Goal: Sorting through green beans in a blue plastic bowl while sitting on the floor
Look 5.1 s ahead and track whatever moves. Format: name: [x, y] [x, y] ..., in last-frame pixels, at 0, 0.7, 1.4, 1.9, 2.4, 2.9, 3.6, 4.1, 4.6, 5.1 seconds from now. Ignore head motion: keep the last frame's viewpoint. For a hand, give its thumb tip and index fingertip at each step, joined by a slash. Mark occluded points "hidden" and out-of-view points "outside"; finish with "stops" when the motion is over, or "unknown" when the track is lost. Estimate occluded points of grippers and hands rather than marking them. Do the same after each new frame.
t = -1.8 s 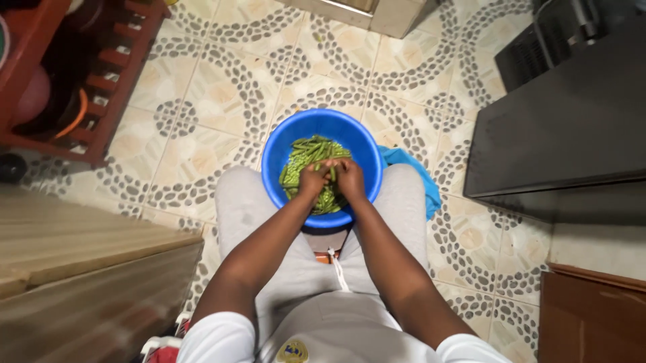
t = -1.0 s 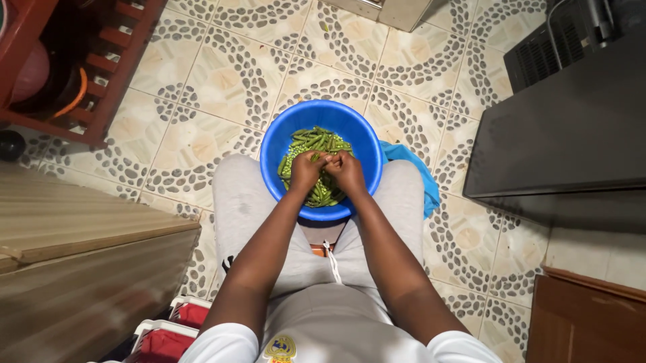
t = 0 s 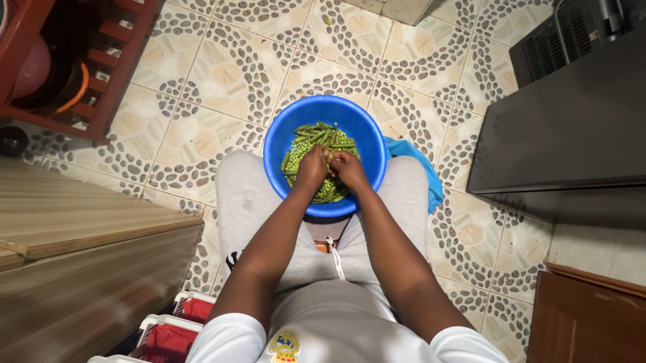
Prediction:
handful of green pea pods: [324, 153] [326, 150] [321, 152] [321, 154] [306, 147] [319, 151] stops
left hand: [326, 151]/[324, 149] [327, 156]/[331, 131] [330, 147]/[330, 142] [342, 148]/[338, 145] [315, 140]/[312, 140] [336, 149]/[332, 146] [334, 150]/[331, 147] [336, 152]/[335, 148] [329, 149]/[327, 148] [333, 150]/[332, 147]
right hand: [331, 161]/[329, 156] [336, 154]/[333, 144] [342, 149]/[341, 148] [328, 160]/[332, 144] [331, 176]/[336, 175] [331, 163]/[327, 159] [326, 162]/[323, 161] [333, 158]/[330, 161] [332, 160]/[333, 153] [334, 148]/[332, 153]

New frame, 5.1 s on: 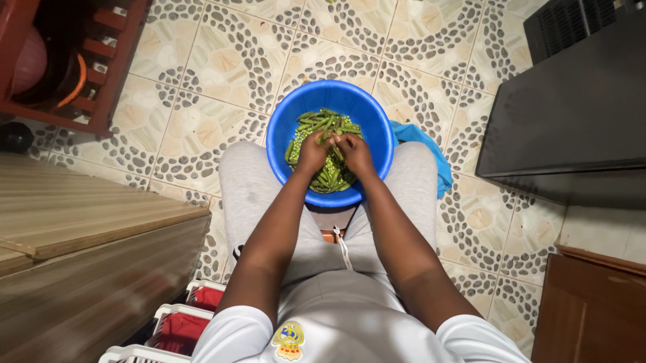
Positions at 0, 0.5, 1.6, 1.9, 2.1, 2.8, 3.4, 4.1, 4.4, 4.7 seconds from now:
handful of green pea pods: [322, 137] [295, 129] [321, 136] [328, 137] [327, 138] [319, 138] [306, 133] [317, 135] [319, 135] [312, 135]
left hand: [336, 138]/[336, 134] [305, 124]/[305, 123] [339, 135]/[337, 134] [336, 140]/[331, 136] [332, 140]/[330, 139] [326, 133]/[326, 140] [310, 130]/[314, 126] [337, 136]/[332, 133] [333, 136]/[329, 133] [328, 133]/[328, 135]
right hand: [337, 135]/[336, 141] [325, 177]/[330, 173] [337, 139]/[338, 147] [343, 138]/[340, 140] [338, 141]/[337, 142] [332, 146]/[332, 140] [336, 139]/[339, 131] [329, 150]/[331, 143] [327, 147]/[326, 147] [327, 143]/[327, 144]

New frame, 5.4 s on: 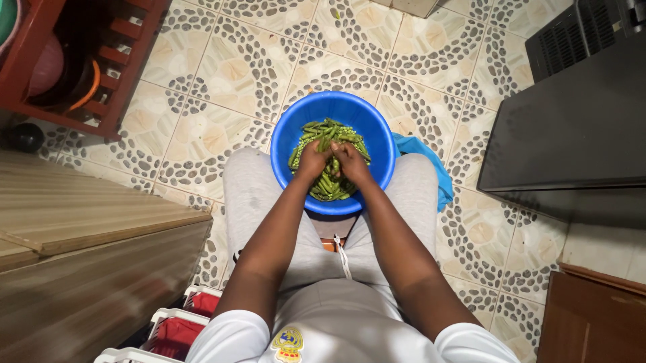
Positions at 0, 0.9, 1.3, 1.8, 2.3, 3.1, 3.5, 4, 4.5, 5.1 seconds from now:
handful of green pea pods: [323, 144] [302, 139] [330, 152] [332, 150] [336, 152] [335, 154] [334, 149] [333, 152] [325, 158] [315, 149]
green pea pod: hidden hidden [348, 147] [346, 150] [343, 150] [343, 151] [341, 150] [343, 155] [340, 163] hidden
left hand: [339, 146]/[334, 144] [308, 132]/[311, 136] [347, 152]/[340, 147] [346, 151]/[343, 151] [341, 157]/[339, 151] [343, 155]/[340, 151] [336, 155]/[335, 145] [340, 153]/[338, 147] [334, 156]/[334, 157] [332, 146]/[328, 152]
right hand: [332, 145]/[334, 153] [354, 149]/[349, 140] [350, 148]/[350, 143] [346, 148]/[347, 141] [343, 150]/[342, 144] [346, 149]/[343, 148] [337, 151]/[341, 151] [343, 158]/[340, 150] [342, 169]/[343, 156] [342, 181]/[341, 176]

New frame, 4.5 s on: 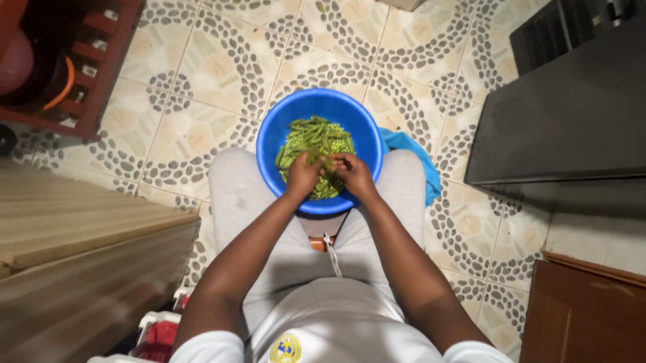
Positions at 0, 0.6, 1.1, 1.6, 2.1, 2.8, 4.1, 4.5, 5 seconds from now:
handful of green pea pods: [312, 157] [301, 148] [312, 150] [310, 148] [292, 140] [308, 146] stops
left hand: [321, 154]/[320, 156] [318, 145]/[315, 151] [328, 149]/[325, 156] [324, 147]/[320, 150] [305, 137]/[298, 139] [321, 145]/[318, 146] [321, 148]/[316, 146] [324, 147]/[317, 138] [316, 147]/[313, 141]
right hand: [329, 168]/[330, 154] [329, 180]/[329, 175] [327, 158]/[327, 162] [325, 155]/[326, 153] [315, 176]/[318, 165] [319, 159]/[317, 161] [321, 161]/[321, 164] [329, 156]/[327, 155] [323, 159]/[326, 152]

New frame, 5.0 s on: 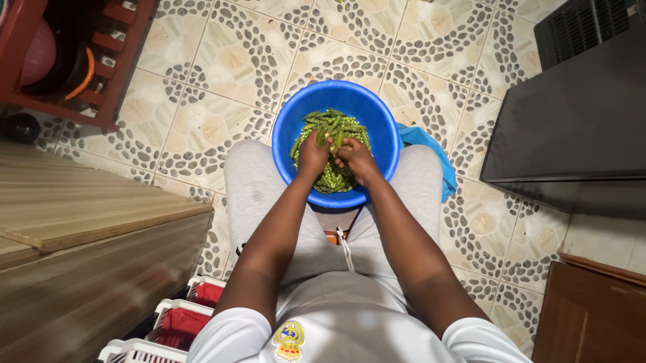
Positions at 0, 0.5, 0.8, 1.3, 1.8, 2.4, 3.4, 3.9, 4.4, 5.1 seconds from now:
green pea pod: hidden hidden hidden hidden [354, 142] [348, 138] [337, 145] stops
left hand: [329, 138]/[326, 132] [338, 141]/[335, 138] [324, 138]/[327, 140] [325, 131]/[325, 141] [329, 141]/[328, 143] [344, 139]/[338, 135] [337, 144]/[335, 139] [329, 135]/[327, 138] [329, 133]/[326, 134] [338, 139]/[333, 140]
right hand: [336, 150]/[339, 144] [342, 139]/[340, 148] [333, 144]/[335, 151] [328, 154]/[329, 158] [354, 139]/[353, 136] [354, 136]/[356, 131] [342, 139]/[339, 138] [343, 149]/[342, 133] [329, 150]/[334, 140] [330, 151]/[336, 150]

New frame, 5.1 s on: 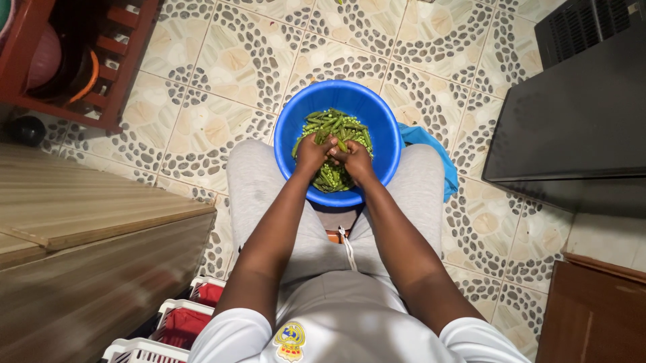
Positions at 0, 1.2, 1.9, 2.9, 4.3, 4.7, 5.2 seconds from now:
handful of green pea pods: [321, 137] [318, 135] [305, 132] [323, 137] [317, 133] [328, 140] [334, 149]
green pea pod: hidden hidden [348, 159] [337, 142] [349, 139] [340, 138] [342, 145]
left hand: [337, 139]/[332, 140] [330, 133]/[326, 136] [321, 131]/[318, 130] [338, 138]/[335, 135] [326, 141]/[324, 140] [340, 141]/[339, 142] [336, 151]/[342, 142]
right hand: [330, 150]/[335, 149] [334, 144]/[335, 150] [348, 158]/[348, 159] [337, 148]/[342, 137] [345, 140]/[348, 130] [344, 135]/[344, 132] [347, 142]/[349, 142]

